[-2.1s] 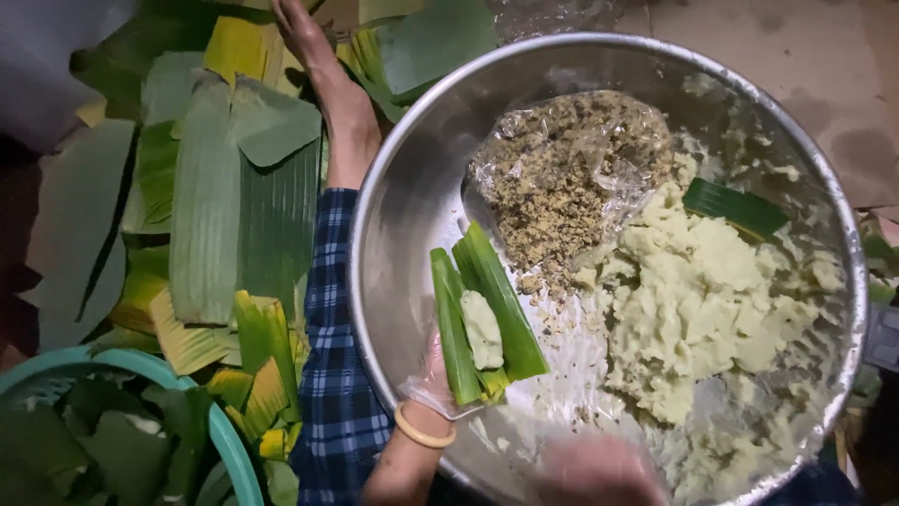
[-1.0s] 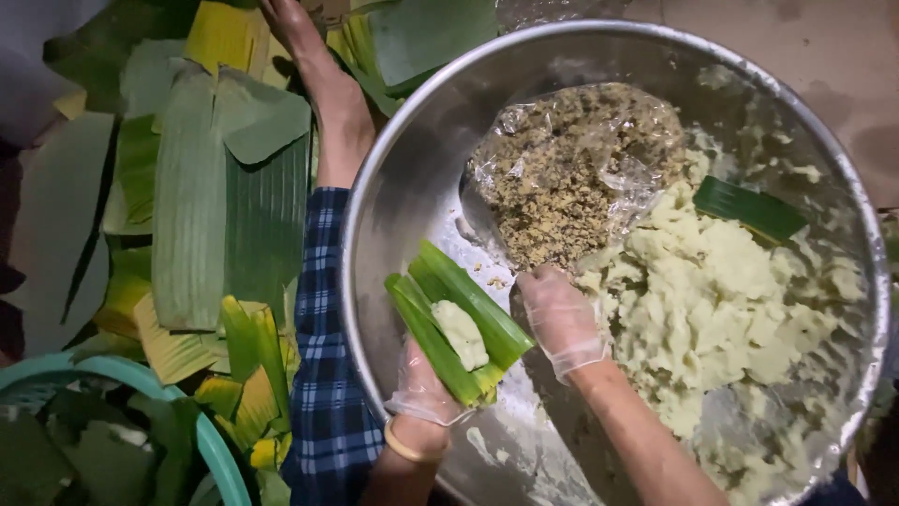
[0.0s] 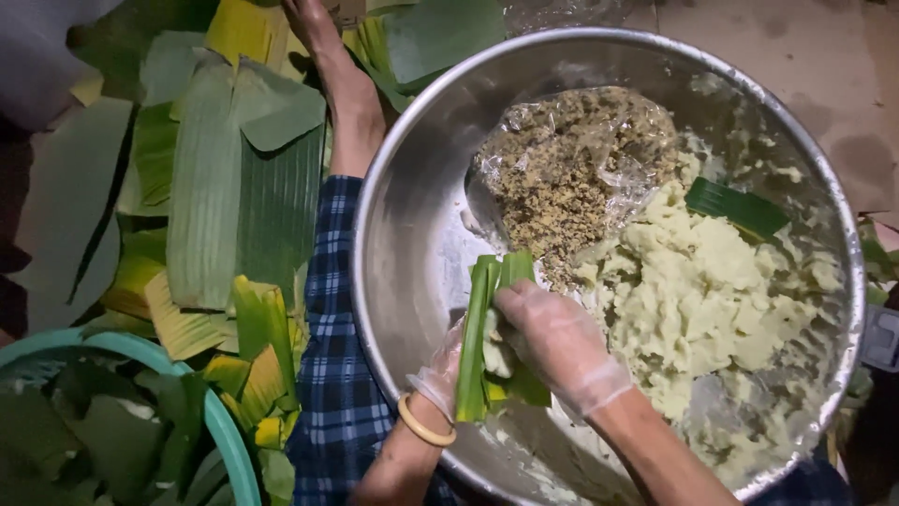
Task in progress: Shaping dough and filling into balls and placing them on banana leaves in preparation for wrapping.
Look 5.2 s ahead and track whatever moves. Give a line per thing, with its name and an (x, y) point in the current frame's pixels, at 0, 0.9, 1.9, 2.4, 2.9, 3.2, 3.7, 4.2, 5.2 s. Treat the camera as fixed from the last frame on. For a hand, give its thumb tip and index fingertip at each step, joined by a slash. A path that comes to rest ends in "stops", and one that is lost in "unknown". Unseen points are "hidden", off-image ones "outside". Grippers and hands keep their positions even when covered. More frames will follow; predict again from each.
banana leaf wrapper with dough: (492, 337) (478, 332) (474, 335) (518, 359) (545, 354) (526, 370) (483, 363) (470, 355) (467, 355)
torn banana leaf piece: hidden hidden hidden hidden hidden hidden (527, 353) (545, 337) (550, 323)
left hand: (422, 300)/(449, 296) (442, 291)/(475, 283) (453, 297)/(481, 284) (520, 359)/(537, 307) (521, 357)/(534, 315) (529, 339)/(531, 336) (489, 305)/(503, 320) (469, 297)/(485, 301) (450, 291)/(484, 294)
right hand: (508, 333)/(498, 315) (532, 429)/(473, 366) (502, 401)/(479, 345) (563, 383)/(494, 331) (555, 352)/(541, 344) (547, 348)/(540, 317) (521, 375)/(518, 356) (557, 352)/(554, 341) (562, 356)/(551, 342)

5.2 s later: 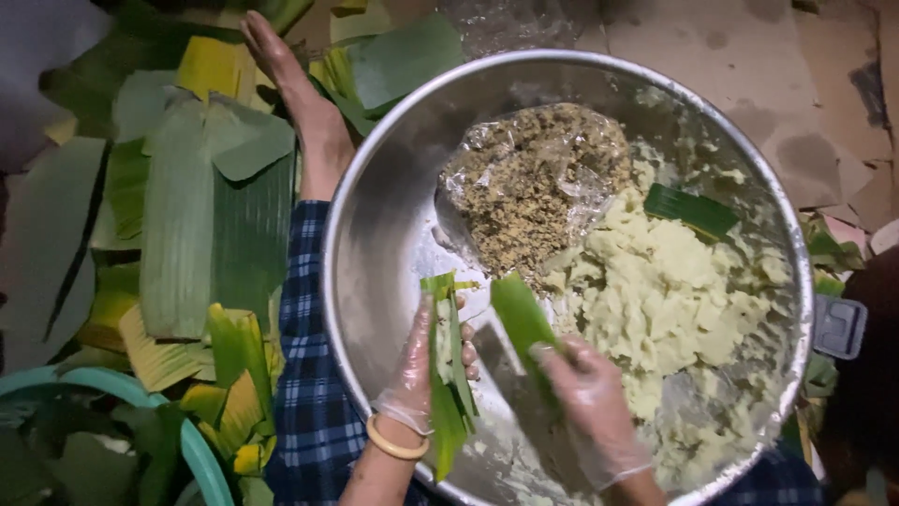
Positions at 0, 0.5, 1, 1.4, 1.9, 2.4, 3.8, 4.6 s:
banana leaf wrapper with dough: (447, 363) (457, 356) (463, 355) (464, 360) (462, 369) (465, 369) (460, 350) (449, 361)
small banana leaf strip: hidden (474, 288) (485, 282) (490, 305) (500, 311) (560, 348) hidden hidden
left hand: (427, 300)/(462, 302) (437, 302)/(456, 309) (442, 303)/(470, 304) (461, 310)/(469, 304) (453, 310)/(477, 311) (461, 323)/(482, 311) (468, 330)/(477, 308) (441, 310)/(450, 304)
right hand: (537, 358)/(528, 346) (518, 368)/(513, 350) (475, 372)/(468, 345) (479, 372)/(476, 347) (486, 345)/(502, 275) (545, 335)/(544, 325) (491, 366)/(486, 364) (463, 361)/(453, 335)

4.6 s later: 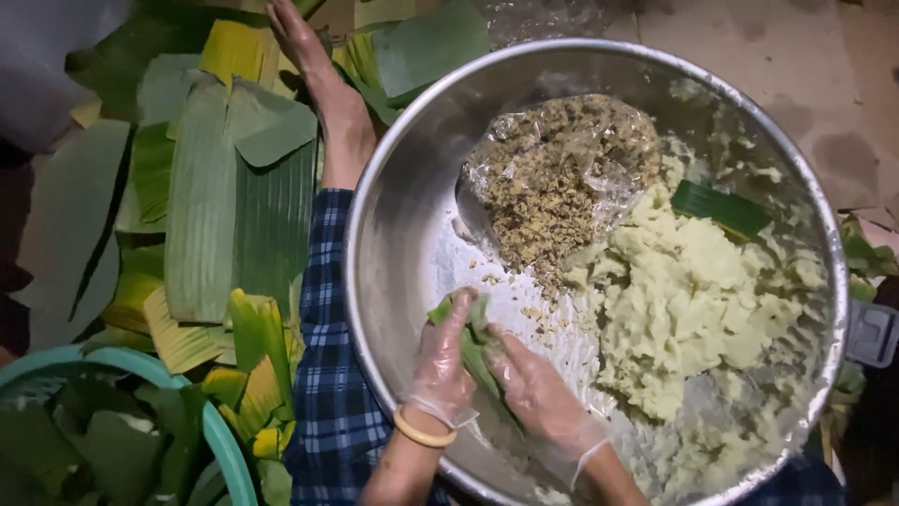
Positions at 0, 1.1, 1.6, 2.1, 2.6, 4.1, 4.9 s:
banana leaf wrapper with dough: (475, 351) (464, 338) (470, 327) (478, 341) (477, 341) (489, 344) (530, 384)
left hand: (468, 300)/(476, 295) (452, 296)/(464, 320) (465, 294)/(474, 320) (498, 310)/(502, 312) (478, 302)/(490, 309) (496, 306)/(497, 319) (507, 308)/(512, 313)
right hand: (491, 353)/(478, 326) (472, 360)/(479, 334) (473, 339)/(475, 327) (492, 343)/(472, 337) (486, 346)/(467, 332) (495, 374)/(504, 358) (668, 415)/(662, 389)

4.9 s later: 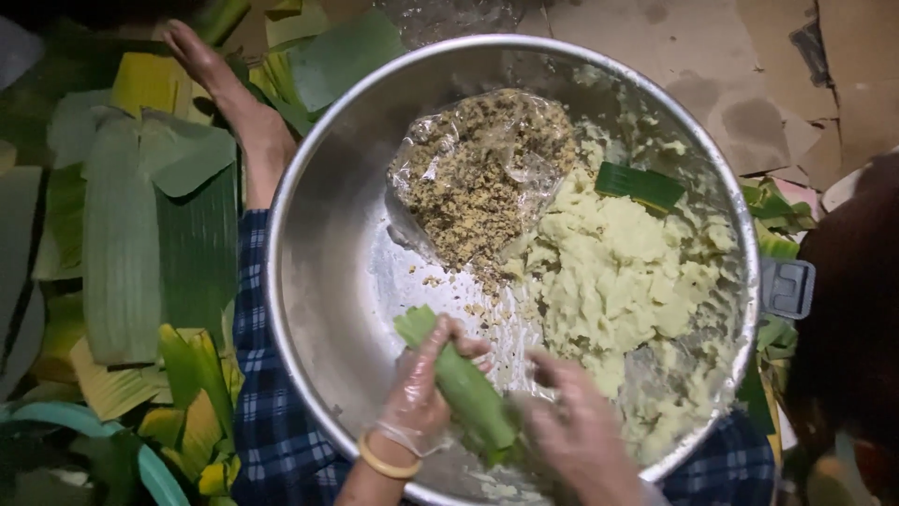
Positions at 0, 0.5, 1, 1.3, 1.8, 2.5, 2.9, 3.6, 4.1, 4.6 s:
banana leaf wrapper with dough: (461, 384) (452, 377) (439, 355) (417, 365) (431, 380) (425, 334) (439, 343) (436, 339) (440, 341) (445, 336)
left hand: (430, 313)/(438, 317) (429, 324)/(442, 329) (444, 330)/(464, 333) (415, 321)/(422, 315) (429, 336)/(439, 326) (381, 317)/(431, 297) (388, 328)/(431, 302) (395, 333)/(429, 308) (422, 362)/(424, 323) (440, 345)/(438, 308)
right hand: (588, 394)/(584, 370) (461, 373)/(464, 336) (428, 387)/(430, 343) (423, 388)/(417, 368) (432, 366)/(415, 373) (427, 359)/(448, 314) (469, 349)/(467, 326) (449, 357)/(455, 312) stops

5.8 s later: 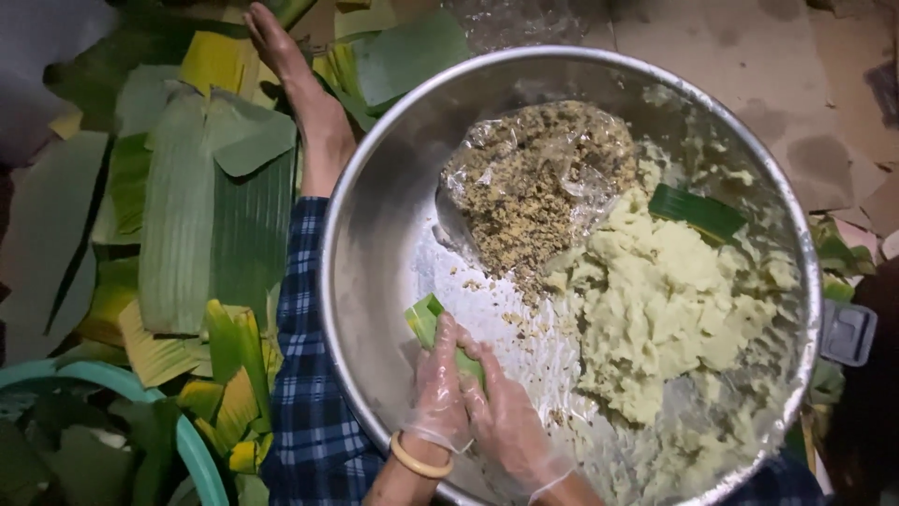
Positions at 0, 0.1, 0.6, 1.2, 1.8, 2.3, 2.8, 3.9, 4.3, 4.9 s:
lump of pale green dough: hidden hidden hidden hidden hidden hidden hidden (556, 460) (564, 458) (574, 454)
left hand: (446, 320)/(460, 342) (445, 319)/(457, 341) outside/(36, 483) (251, 425)/(218, 371) (486, 329)/(499, 308) (485, 328)/(497, 318) (483, 330)/(489, 322) (477, 341)/(485, 335) (484, 341)/(489, 339) (518, 326)/(528, 309)
right hand: (466, 380)/(462, 339) (463, 377)/(457, 336) (605, 374)/(592, 354) (590, 370)/(592, 360) (580, 442)/(568, 431) (589, 413)/(603, 413) (573, 352)/(557, 343) (569, 474)/(548, 461) (556, 483)/(558, 479) (549, 474)/(534, 457)

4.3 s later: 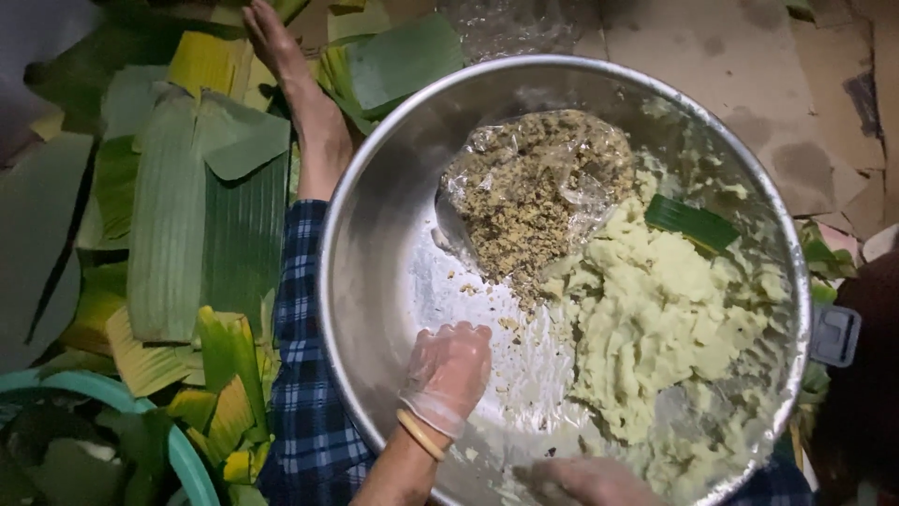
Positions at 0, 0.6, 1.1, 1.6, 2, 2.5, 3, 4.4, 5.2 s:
lump of pale green dough: (552, 466) (562, 462) (570, 459) (516, 352) (521, 346) (514, 343) (501, 341) (526, 349) (480, 318)
left hand: (475, 349)/(479, 347) (509, 334)/(519, 318) (523, 335)/(530, 323) (527, 325)/(534, 308) (517, 321)/(520, 293) (527, 326)/(524, 297) (496, 323)/(493, 298) (524, 322)/(546, 303) (482, 309)/(481, 278)
right hand: (545, 491)/(547, 487) (537, 481)/(523, 464) (565, 486)/(550, 488) (506, 371)/(507, 322) (524, 353)/(520, 319) (528, 353)/(523, 334) (510, 359)/(510, 312) (519, 343)/(508, 340) (479, 330)/(469, 304)

